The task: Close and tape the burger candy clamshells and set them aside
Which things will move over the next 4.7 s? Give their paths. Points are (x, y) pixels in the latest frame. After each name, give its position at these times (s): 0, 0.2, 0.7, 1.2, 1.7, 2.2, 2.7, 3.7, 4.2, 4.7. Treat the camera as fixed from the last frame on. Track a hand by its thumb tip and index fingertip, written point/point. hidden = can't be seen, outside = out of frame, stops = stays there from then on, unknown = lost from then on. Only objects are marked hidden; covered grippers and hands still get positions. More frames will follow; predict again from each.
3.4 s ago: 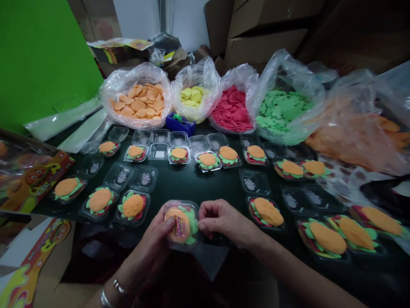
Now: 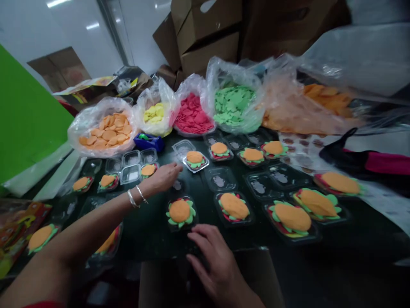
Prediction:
burger candy in clear clamshell: (180, 212) (177, 228) (179, 228) (180, 228) (181, 228) (179, 227) (179, 227) (181, 222) (179, 220) (176, 224)
left hand: (174, 174)/(180, 174) (176, 185)/(185, 182) (159, 244)/(169, 229) (159, 238)/(175, 229) (162, 233)/(172, 222) (164, 261)/(175, 250) (164, 261)/(177, 245) (172, 253)/(179, 235) (170, 195)/(173, 185) (166, 187)/(174, 183)
right hand: (196, 251)/(187, 237) (184, 250)/(179, 228) (191, 251)/(188, 227) (195, 250)/(189, 227) (192, 242)/(191, 219) (202, 248)/(193, 234) (198, 248)/(188, 235) (193, 249)/(184, 240) (191, 242)/(190, 238) (184, 238)/(195, 205)

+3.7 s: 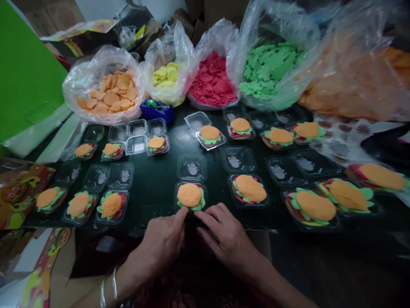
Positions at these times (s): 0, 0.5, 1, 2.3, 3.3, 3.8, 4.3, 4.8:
burger candy in clear clamshell: (190, 197) (190, 196) (186, 199) (188, 202) (187, 204) (185, 208) (189, 232) (185, 188)
left hand: (179, 224)/(187, 209) (183, 169)/(186, 160) (177, 161)/(187, 157) (182, 186)/(180, 190) (185, 208)/(177, 195) (181, 205)/(176, 196) (179, 211)/(178, 214) (175, 171)/(169, 173)
right hand: (203, 224)/(193, 214) (201, 217)/(202, 214) (192, 212)/(211, 183) (187, 217)/(186, 188) (200, 204)/(199, 186) (193, 193)/(196, 198) (201, 217)/(204, 223) (203, 190)/(206, 201)

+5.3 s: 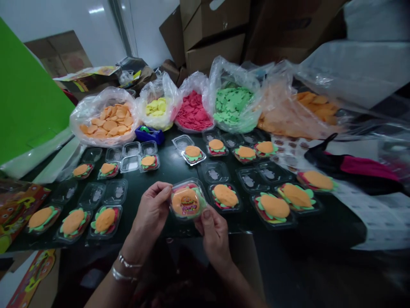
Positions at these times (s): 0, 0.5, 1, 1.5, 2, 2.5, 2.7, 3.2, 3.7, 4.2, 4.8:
burger candy in clear clamshell: (186, 201) (178, 215) (181, 216) (191, 197) (197, 200) (183, 257) (180, 276) (194, 301) (191, 294) (185, 288) (176, 298)
left hand: (174, 186)/(170, 189) (173, 196)/(175, 196) (187, 194)/(182, 198) (187, 219)/(185, 221) (191, 216)/(183, 228) (167, 260)/(159, 263) (167, 269)/(161, 271) (178, 285)/(177, 288) (175, 274)/(172, 281) (165, 275)/(162, 283) (171, 270)/(175, 268)
right hand: (203, 209)/(198, 223) (197, 215)/(197, 238) (198, 212)/(203, 232) (208, 202)/(203, 217) (213, 210)/(205, 224) (182, 292)/(175, 223) outside/(171, 252) outside/(187, 276) (202, 297)/(196, 266) (200, 285)/(210, 306) (190, 286)/(205, 303)

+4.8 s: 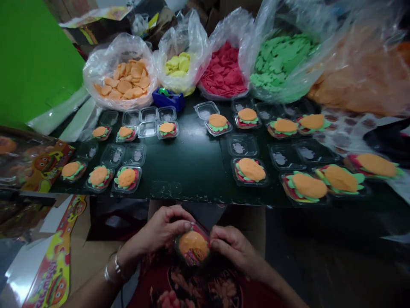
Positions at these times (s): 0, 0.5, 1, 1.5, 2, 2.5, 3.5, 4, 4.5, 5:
burger candy in clear clamshell: (193, 246) (206, 229) (210, 235) (202, 226) (198, 252) (197, 252) (180, 166) (186, 168) (192, 174) (192, 175)
left hand: (190, 225)/(193, 224) (189, 222)/(187, 218) (195, 217)/(195, 216) (186, 216)/(185, 215) (180, 248)/(182, 246) (189, 227)/(195, 226) (169, 154)/(166, 156) (175, 161)/(173, 155) (196, 185)/(196, 163) (193, 190)/(199, 163)
right hand: (208, 240)/(219, 253) (224, 236)/(225, 250) (224, 244)/(223, 255) (220, 224)/(221, 239) (214, 247)/(227, 264) (209, 246)/(223, 260) (194, 168)/(197, 182) (197, 164)/(204, 178) (207, 181)/(208, 185) (197, 192)/(192, 160)

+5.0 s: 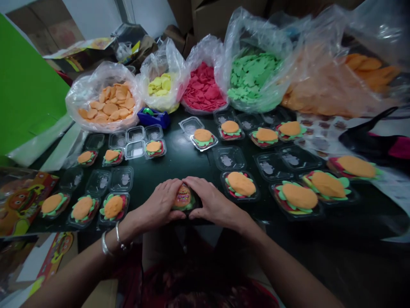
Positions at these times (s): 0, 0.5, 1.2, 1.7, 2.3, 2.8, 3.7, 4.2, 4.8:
burger candy in clear clamshell: (183, 198) (183, 200) (181, 199) (183, 200) (178, 215) (170, 215) (172, 209) stops
left hand: (185, 215)/(188, 184) (182, 216)/(187, 186) (178, 211)/(173, 217) (176, 203)/(169, 215) (171, 225)/(172, 236) (159, 222)/(167, 236) (149, 211)/(153, 219) (163, 197)/(162, 201) (165, 197)/(161, 202)
right hand: (190, 215)/(181, 181) (190, 214)/(180, 186) (189, 212)/(181, 187) (189, 212)/(186, 192) (187, 229)/(180, 208) (181, 228)/(172, 209) (181, 224)/(172, 202) stops

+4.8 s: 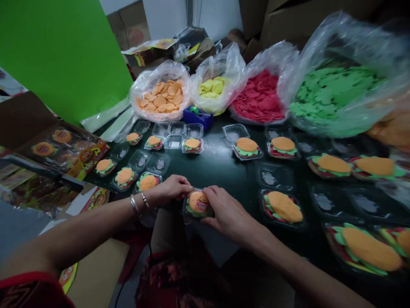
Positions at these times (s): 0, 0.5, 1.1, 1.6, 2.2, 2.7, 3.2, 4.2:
left hand: (196, 190)/(190, 193) (193, 190)/(191, 192) (187, 204)/(188, 202) (194, 212)/(188, 221) (186, 196)/(184, 204) (191, 189)/(192, 194) (199, 211)/(203, 195) (198, 214)/(202, 194)
right hand: (205, 220)/(198, 198) (203, 220)/(193, 195) (204, 220)/(195, 195) (204, 219)/(196, 195) (203, 220)/(195, 194) (203, 223)/(195, 195) (215, 207)/(210, 192) (199, 219)/(196, 193)

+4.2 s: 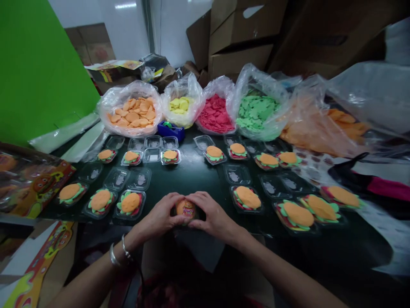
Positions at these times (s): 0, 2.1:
right hand: (189, 226)/(183, 201) (174, 123)/(175, 123)

